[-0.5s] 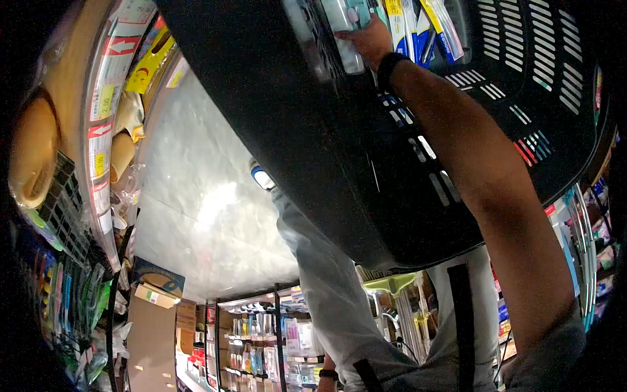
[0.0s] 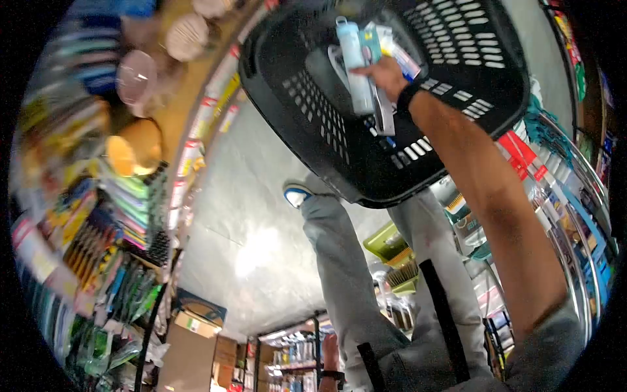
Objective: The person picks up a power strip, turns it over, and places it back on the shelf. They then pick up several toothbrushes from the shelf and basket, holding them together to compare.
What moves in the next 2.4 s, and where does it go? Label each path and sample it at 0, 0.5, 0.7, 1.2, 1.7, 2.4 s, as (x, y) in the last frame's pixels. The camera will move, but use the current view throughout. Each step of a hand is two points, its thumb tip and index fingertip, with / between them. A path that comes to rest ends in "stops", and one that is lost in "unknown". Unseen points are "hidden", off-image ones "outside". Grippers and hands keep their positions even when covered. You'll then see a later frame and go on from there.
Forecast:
light blue toothbrush case: (355, 67) outside hidden hidden hidden hidden
teal carded toothbrush pack: (377, 78) outside hidden hidden hidden hidden
left hand: (336, 335)/(337, 333) outside unknown
right hand: (356, 72)/(370, 73) outside unknown

